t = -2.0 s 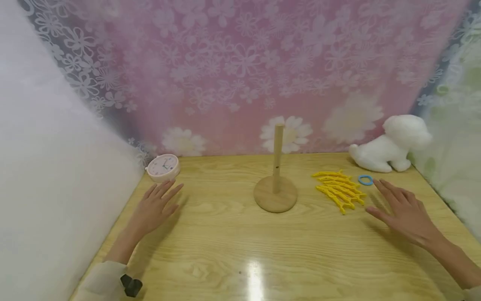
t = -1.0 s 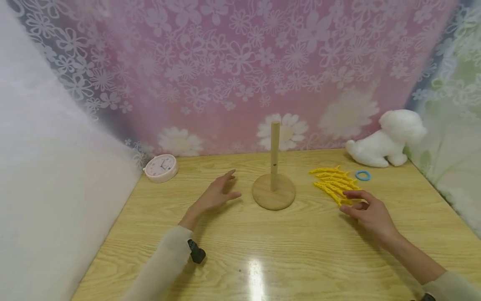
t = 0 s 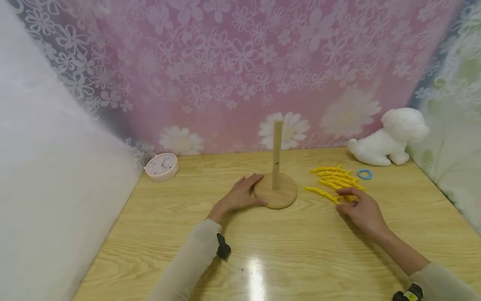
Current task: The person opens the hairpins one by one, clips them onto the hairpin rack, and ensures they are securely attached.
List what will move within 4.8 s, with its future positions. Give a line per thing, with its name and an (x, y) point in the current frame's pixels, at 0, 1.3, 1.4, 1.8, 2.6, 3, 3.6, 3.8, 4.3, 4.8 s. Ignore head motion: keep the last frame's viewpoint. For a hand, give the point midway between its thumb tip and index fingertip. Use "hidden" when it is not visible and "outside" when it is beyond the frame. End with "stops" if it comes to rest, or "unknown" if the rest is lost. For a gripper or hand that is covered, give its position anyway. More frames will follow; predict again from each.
yellow hairpin clip: (323, 193) (315, 194) (311, 191) (303, 181) (284, 180) (278, 183) stops
right hand: (340, 198) (333, 195) (330, 193) (322, 185) (302, 181) (295, 184) stops

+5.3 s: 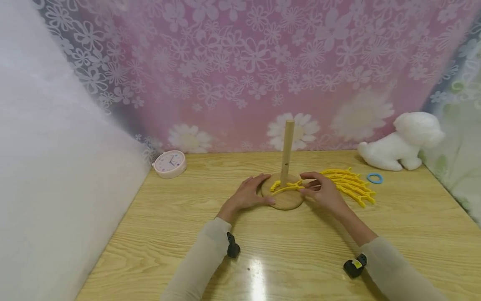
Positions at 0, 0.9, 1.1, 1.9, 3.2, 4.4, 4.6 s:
yellow hairpin clip: (351, 193) (351, 193) (351, 193) (344, 192) (340, 196) (313, 182) (306, 180)
right hand: (305, 182) (354, 190) (359, 194) (359, 199) (358, 193) (331, 181) (324, 178)

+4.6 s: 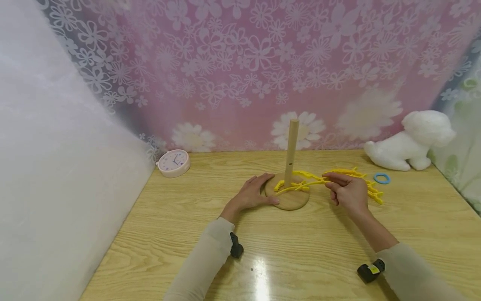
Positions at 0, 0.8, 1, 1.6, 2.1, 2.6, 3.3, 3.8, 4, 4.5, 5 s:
yellow hairpin clip: (310, 180) (292, 180) (290, 180) (291, 184) stops
right hand: (329, 178) (310, 177) (309, 178) (307, 180) (307, 181) (310, 181) (347, 187) (373, 191) (379, 193) (382, 193) (381, 196)

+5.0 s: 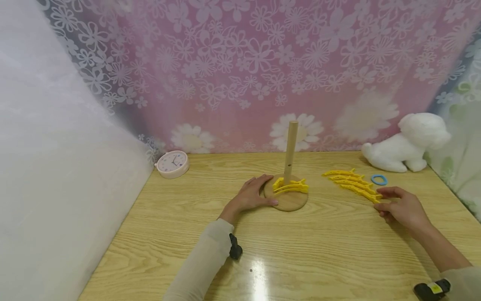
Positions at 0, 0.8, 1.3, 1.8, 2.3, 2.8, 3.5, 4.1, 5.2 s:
yellow hairpin clip: (362, 191) (365, 188) (347, 186) (332, 181) (311, 179) (298, 176) (290, 178) stops
right hand: (379, 197) (381, 192) (363, 186) (349, 181) (331, 177) (316, 175) (309, 176) stops

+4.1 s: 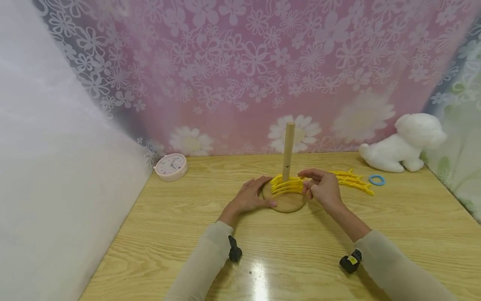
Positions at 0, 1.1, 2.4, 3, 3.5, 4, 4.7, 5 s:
right hand: (306, 178) (306, 179) (353, 182) (368, 184) (367, 187) (372, 192) (373, 191) (367, 186)

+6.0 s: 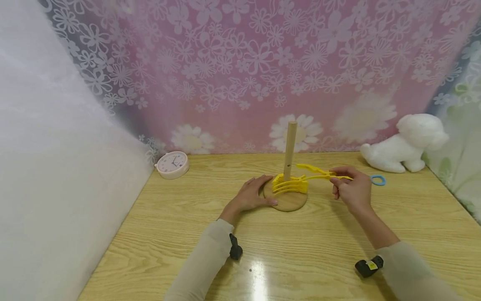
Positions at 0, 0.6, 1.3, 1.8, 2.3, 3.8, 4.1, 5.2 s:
yellow hairpin clip: (316, 173) (298, 173) (291, 173) (289, 176) stops
right hand: (334, 175) (317, 174) (309, 175) (308, 174) (307, 174) (345, 178) (355, 177) (361, 186)

